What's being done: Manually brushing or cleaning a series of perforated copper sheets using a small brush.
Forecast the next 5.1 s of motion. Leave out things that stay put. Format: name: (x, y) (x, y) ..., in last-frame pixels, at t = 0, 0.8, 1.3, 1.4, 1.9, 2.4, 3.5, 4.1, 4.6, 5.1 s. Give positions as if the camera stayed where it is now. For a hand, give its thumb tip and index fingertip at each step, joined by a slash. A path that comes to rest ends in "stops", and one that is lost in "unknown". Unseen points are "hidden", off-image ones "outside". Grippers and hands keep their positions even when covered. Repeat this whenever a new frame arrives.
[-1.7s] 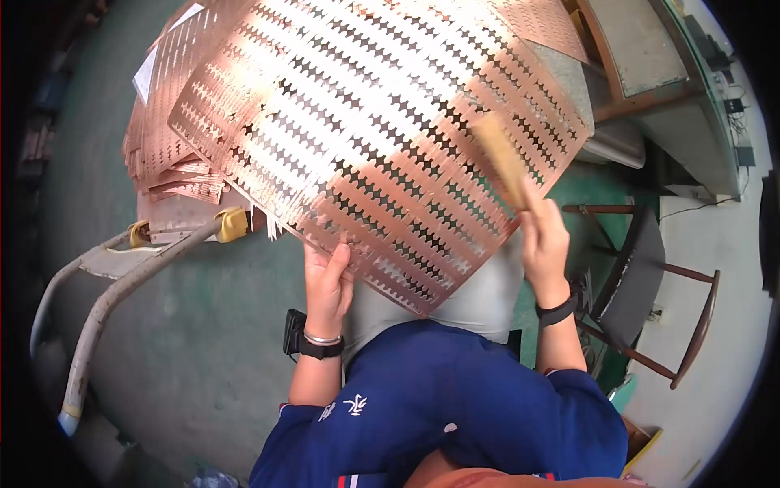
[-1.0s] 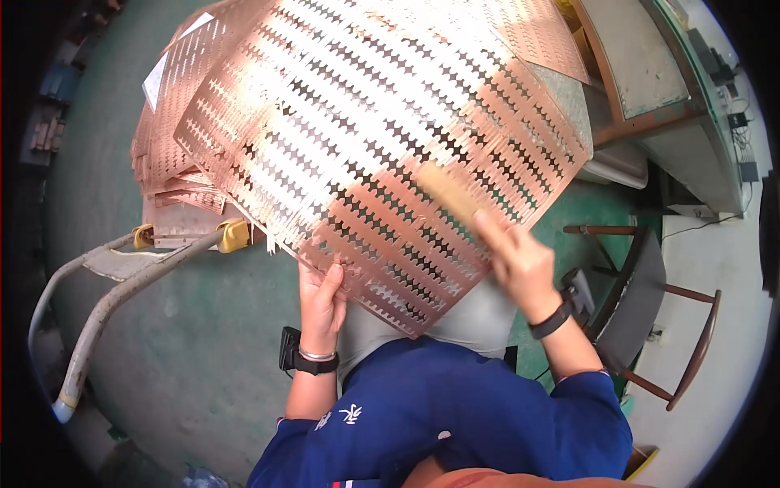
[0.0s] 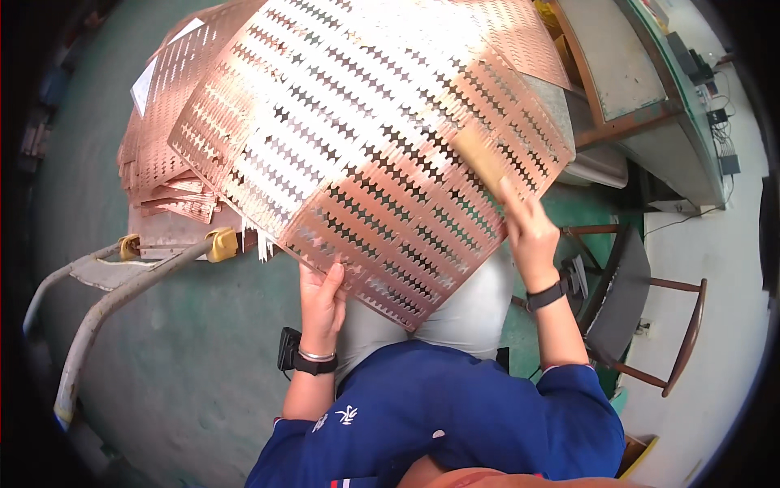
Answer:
perforated copper sheet: (369, 132) (378, 121) (378, 126) (375, 124) (365, 129) (361, 140) (361, 147) (356, 142) stops
wooden hand brush: (486, 166) (528, 147) (433, 201) (411, 231) (420, 192) (463, 182) (458, 202) (456, 199) (440, 198) (476, 196)
left hand: (339, 266)/(313, 233) (337, 259)/(314, 228) (339, 253)/(315, 225) (340, 253)/(317, 224) (343, 255)/(321, 225) (346, 261)/(326, 229) (346, 260)/(328, 230) stops
right hand: (500, 216)/(494, 188) (536, 190)/(540, 164) (465, 229)/(459, 211) (448, 248)/(436, 234) (448, 232)/(438, 211) (492, 215)/(479, 199) (494, 223)/(477, 213) (495, 212)/(472, 204) (491, 212)/(468, 204) (505, 215)/(488, 204)

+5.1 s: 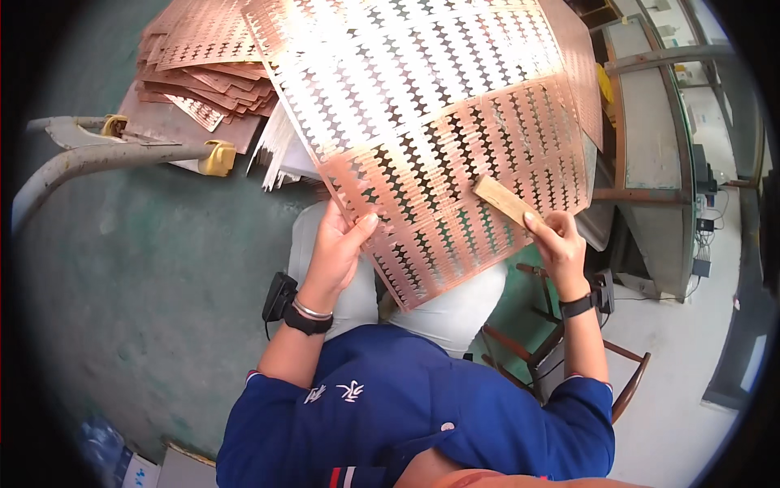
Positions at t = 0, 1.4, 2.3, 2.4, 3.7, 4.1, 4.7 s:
perforated copper sheet: (427, 110) (425, 111) (432, 128) (425, 130) (432, 121) (429, 125) (425, 130)
wooden hand brush: (508, 204) (428, 211) (475, 253) (480, 249) (506, 223) (464, 247) (491, 244)
left hand: (373, 216)/(364, 183) (368, 214)/(360, 179) (343, 213)/(334, 174) (352, 243)/(341, 202) (356, 234)/(347, 199) (361, 234)/(351, 197) (365, 237)/(356, 201)
right hand: (525, 231)/(520, 214) (470, 245)/(454, 226) (507, 274)/(494, 260) (510, 270)/(500, 255) (526, 252)/(531, 236) (482, 278)/(482, 263) (492, 282)/(496, 265)

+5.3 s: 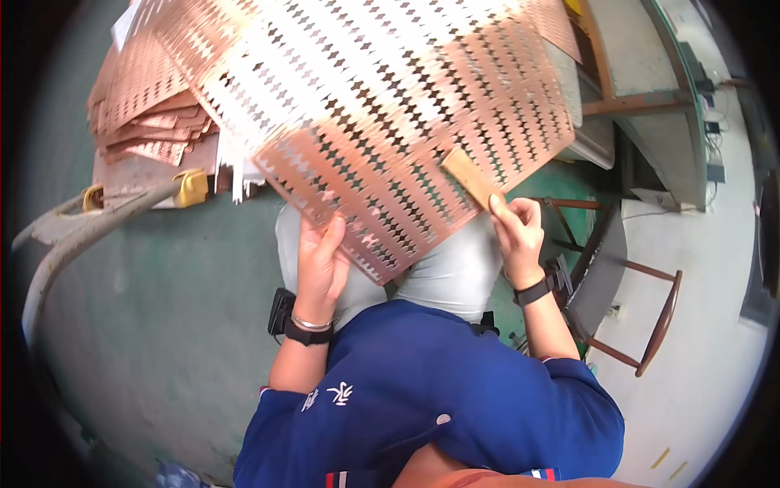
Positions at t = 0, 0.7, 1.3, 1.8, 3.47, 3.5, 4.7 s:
perforated copper sheet: (368, 91) (388, 67) (393, 47) (382, 50) (379, 60) (379, 61) (369, 56)
wooden hand brush: (474, 181) (543, 145) (520, 144) (563, 135) (435, 110) (408, 129) (434, 123)
left hand: (338, 219)/(325, 186) (328, 221)/(309, 189) (326, 215)/(311, 185) (327, 214)/(316, 186) (348, 208)/(338, 185) (348, 208)/(339, 186) (351, 208)/(344, 187)
right hand: (487, 222)/(483, 206) (534, 187)/(541, 167) (535, 177)/(541, 160) (563, 171)/(573, 153) (462, 153)/(451, 132) (451, 162)/(437, 143) (464, 161)/(453, 139)

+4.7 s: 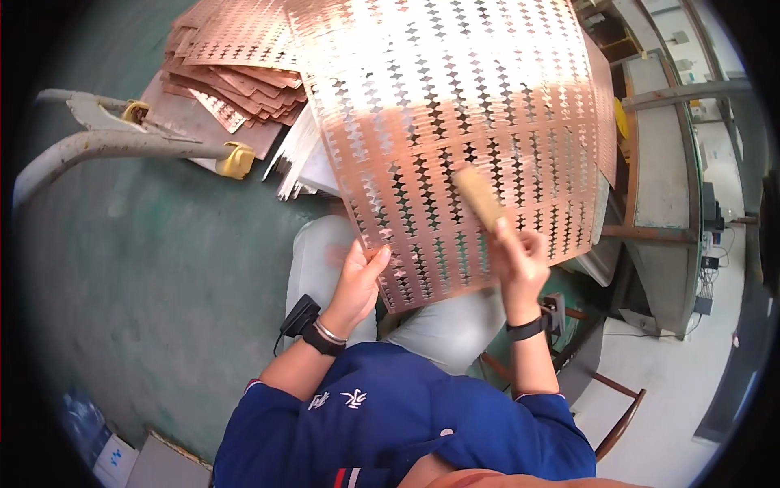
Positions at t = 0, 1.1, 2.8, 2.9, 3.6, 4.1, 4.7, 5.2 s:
perforated copper sheet: (453, 126) (453, 125) (462, 163) (459, 162) (462, 161) (451, 166) stops
wooden hand brush: (484, 204) (522, 171) (408, 240) (398, 252) (429, 198) (517, 163) (525, 181) (483, 194)
left hand: (386, 249)/(385, 229) (346, 210)/(354, 190) (381, 252)/(381, 230) (381, 252)/(380, 231) (381, 257)/(380, 231) (359, 258)/(354, 227) (354, 258)/(346, 224) (355, 257)/(345, 223)
right hand: (495, 244)/(496, 223) (525, 215)/(535, 191) (448, 269)/(437, 251) (433, 280)/(416, 265) (451, 239)/(449, 214) (527, 204)/(535, 183) (521, 230)/(539, 200) (507, 230)/(504, 206)

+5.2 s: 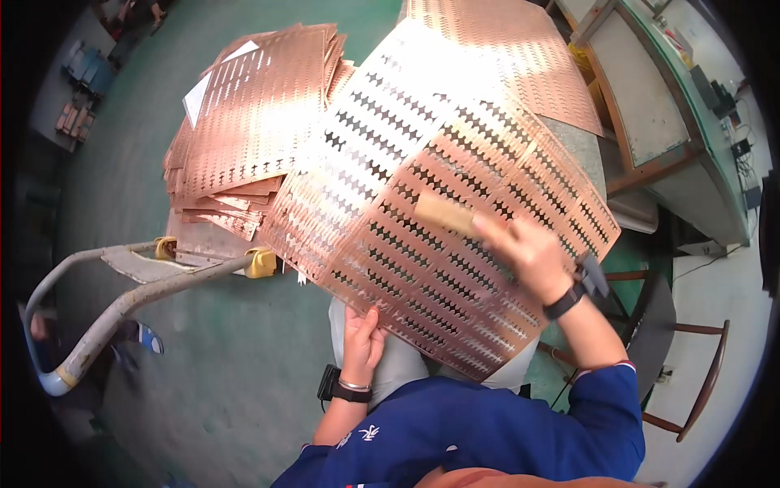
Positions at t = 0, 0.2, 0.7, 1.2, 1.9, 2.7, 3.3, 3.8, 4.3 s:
perforated copper sheet: (433, 198) (426, 201) (429, 208) (423, 211) (416, 224) (427, 213) (438, 217) (433, 213) (440, 211)
wooden hand brush: (455, 217) (538, 118) (432, 254) (389, 242) (436, 180) (387, 221) (465, 214) (494, 176) (456, 198)
left hand: (375, 311)/(360, 285) (374, 313)/(360, 286) (374, 316)/(364, 289) (344, 290)/(322, 259) (352, 305)/(328, 273) (354, 304)/(332, 277) (348, 302)/(328, 276) (346, 312)/(320, 284) (350, 303)/(329, 278)
right hand: (496, 238)/(476, 221) (554, 157)/(553, 128) (466, 276)/(448, 259) (434, 270)/(411, 248) (467, 217)/(457, 187) (427, 244)/(400, 220) (502, 242)/(484, 223) (524, 215)/(511, 189) (499, 221)/(478, 206)

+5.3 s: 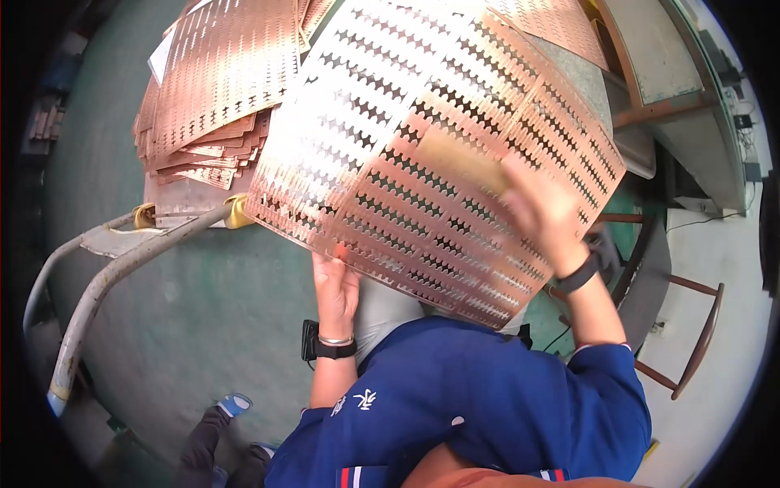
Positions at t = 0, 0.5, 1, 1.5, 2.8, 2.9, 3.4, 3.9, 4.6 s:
wooden hand brush: (466, 163) (488, 142) (472, 200) (507, 204) (473, 221) (452, 195) (506, 226) (482, 190) (495, 174)
left hand: (335, 255)/(315, 227) (361, 262)/(348, 235) (361, 262)/(348, 234) (363, 263)/(346, 234) (363, 260)/(352, 234) (363, 261)/(351, 235) (359, 263)/(346, 234) stops
right hand: (507, 192)/(501, 159) (525, 184)/(512, 153) (511, 223)/(492, 208) (540, 230)/(523, 211) (505, 248)/(492, 230) (492, 228)/(476, 205) (529, 256)/(522, 237) (518, 223)/(505, 202) (530, 211)/(519, 188)

